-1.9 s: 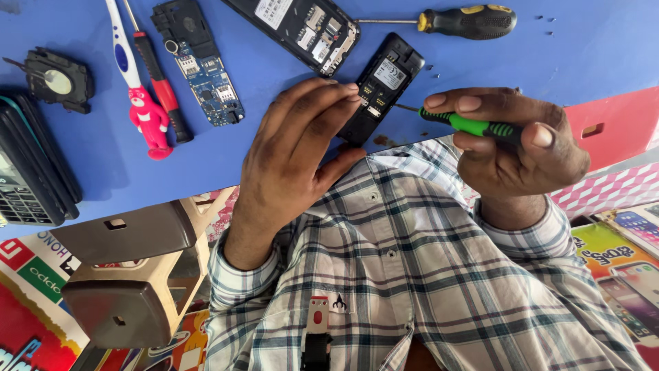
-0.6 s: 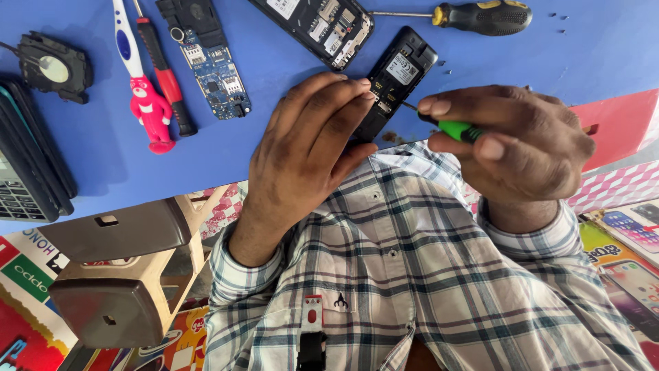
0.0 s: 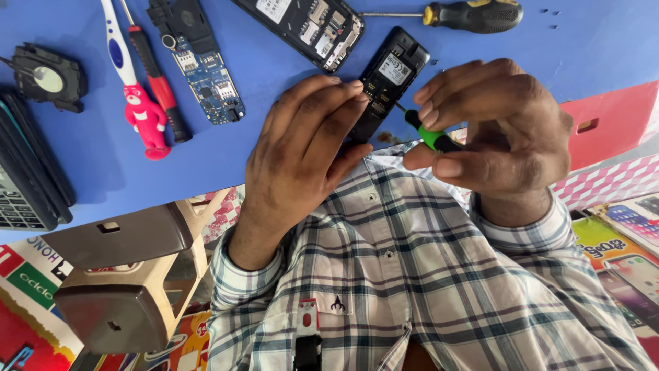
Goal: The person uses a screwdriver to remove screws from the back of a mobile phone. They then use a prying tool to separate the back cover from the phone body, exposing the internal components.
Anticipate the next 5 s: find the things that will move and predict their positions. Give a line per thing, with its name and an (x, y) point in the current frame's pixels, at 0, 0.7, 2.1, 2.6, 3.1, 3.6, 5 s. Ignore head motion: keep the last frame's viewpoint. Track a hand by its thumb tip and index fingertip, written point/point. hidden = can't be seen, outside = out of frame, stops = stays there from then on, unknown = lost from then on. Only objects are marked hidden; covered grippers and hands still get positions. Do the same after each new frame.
green and black screwdriver: (432, 136) (445, 132) (439, 149) (449, 126) (445, 128) (443, 129) (449, 130)
right hand: (399, 180)/(435, 167) (436, 163)/(444, 150) (427, 175)/(442, 175) (426, 163)/(439, 144) (437, 163)/(455, 141) (414, 147)/(440, 143) (414, 149)/(442, 153)

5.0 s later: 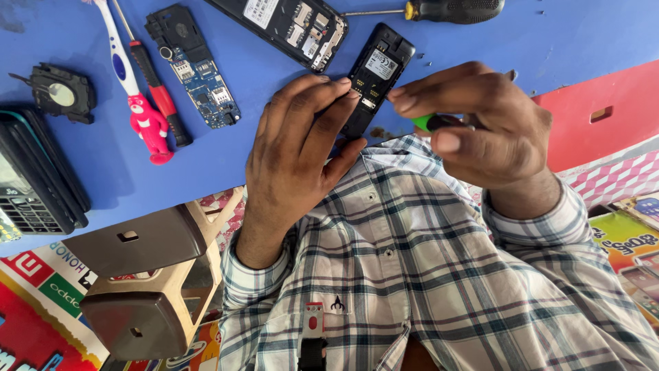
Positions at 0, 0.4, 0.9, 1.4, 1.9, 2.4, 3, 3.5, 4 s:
green and black screwdriver: (426, 122) (429, 114) (426, 115) (482, 103) (453, 113) (434, 123) (427, 125) stops
right hand: (398, 143)/(416, 143) (400, 134)/(423, 130) (402, 126)/(429, 129) (479, 104)/(567, 72) (453, 123)/(505, 105) (423, 120)/(426, 116) (399, 154)/(427, 143) (414, 147)/(431, 131) (406, 165)/(425, 146)

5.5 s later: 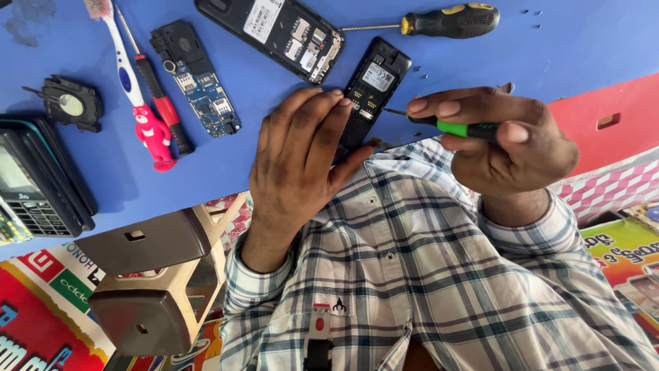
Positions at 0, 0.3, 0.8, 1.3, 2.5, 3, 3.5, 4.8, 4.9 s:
green and black screwdriver: (453, 127) (445, 131) (431, 124) (471, 121) (452, 137) (450, 136) (442, 136) (503, 107) (522, 104)
right hand: (466, 128)/(508, 114) (444, 137)/(487, 136) (407, 148)/(455, 130) (455, 136)/(538, 116) (432, 138)/(505, 144) (432, 136)/(498, 146) (420, 134)/(474, 146) (497, 109)/(590, 87) (516, 108)/(621, 80)

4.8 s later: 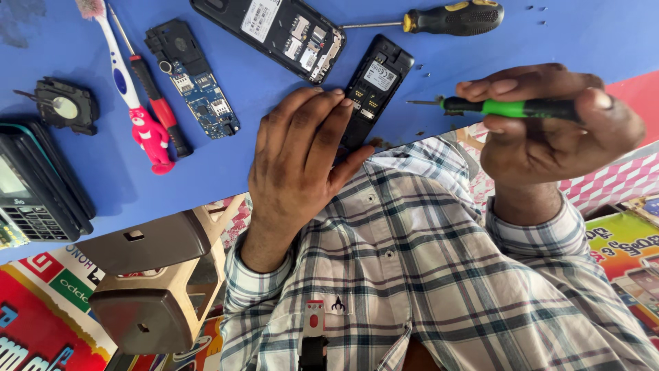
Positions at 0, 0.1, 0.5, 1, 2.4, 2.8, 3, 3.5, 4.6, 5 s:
small black keypad phone: (372, 92) (371, 92) (369, 89) (375, 63) (370, 105) (328, 113) (333, 110) (339, 108) (332, 89) (356, 88)
green and black screwdriver: (502, 107) (522, 103) (555, 73) (553, 73) (560, 59) (563, 58) (557, 62) (540, 59) (524, 63) (465, 102)
left hand: (373, 145)/(344, 105) (375, 145)/(343, 104) (405, 118)/(397, 104) (423, 84)/(424, 84) (370, 146)/(332, 109) (316, 135)/(280, 113) (363, 144)/(296, 105) (375, 145)/(323, 104) (373, 145)/(316, 85) (358, 151)/(338, 88)
right hand: (497, 109)/(592, 87) (516, 107)/(624, 79) (543, 88)/outside (537, 93)/(639, 50) (562, 71)/(625, 38) (567, 69)/(636, 34) (557, 72)/(635, 35) (539, 68)/(650, 25) (523, 67)/(643, 27) (478, 104)/(572, 80)

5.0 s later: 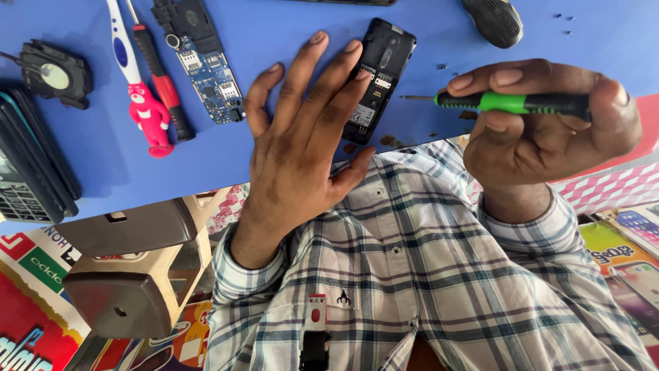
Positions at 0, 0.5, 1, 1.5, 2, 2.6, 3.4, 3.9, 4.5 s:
green and black screwdriver: (502, 102) (465, 111) (514, 121) (606, 28) (541, 29) (556, 20) stops
black and yellow screwdriver: (491, 16) (491, 16) (491, 16) (491, 16) (491, 16) (491, 16) outside (562, 64) (554, 148)
left hand: (371, 147)/(360, 79) (371, 143)/(362, 80) (372, 146)/(362, 89) (375, 149)/(365, 100) (370, 148)/(359, 107) (369, 146)/(356, 107) (368, 149)/(362, 107) (370, 148)/(355, 96) (375, 145)/(354, 95)
right hand: (508, 106)/(621, 87) (466, 122)/(551, 104) (521, 116)/(549, 93) (613, 36)/(643, 40) (537, 55)/(566, 62) (643, 22)/outside (483, 39)/outside (570, 75)/(593, 47) (553, 190)/(571, 128)

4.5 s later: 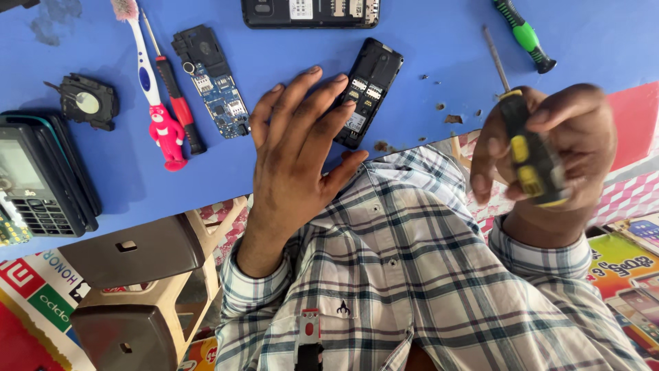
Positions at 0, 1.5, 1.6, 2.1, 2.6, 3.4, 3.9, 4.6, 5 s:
black and yellow screwdriver: (528, 146) (480, 115) (471, 113) (460, 123) (474, 118) (474, 98) (481, 89) (456, 139) (464, 126)
left hand: (369, 152)/(347, 108) (370, 147)/(350, 109) (368, 146)/(351, 108) (369, 144)/(349, 106) (368, 145)/(350, 108) (367, 140)/(346, 110) (353, 143)/(339, 110) (352, 157)/(339, 120) (353, 153)/(337, 115)
right hand: (532, 185)/(540, 128) (459, 145)/(525, 100) (455, 145)/(519, 111) (438, 132)/(497, 114) (444, 113)/(453, 74) (464, 112)/(523, 48) (456, 124)/(510, 58) (442, 155)/(500, 111) (458, 146)/(526, 93)

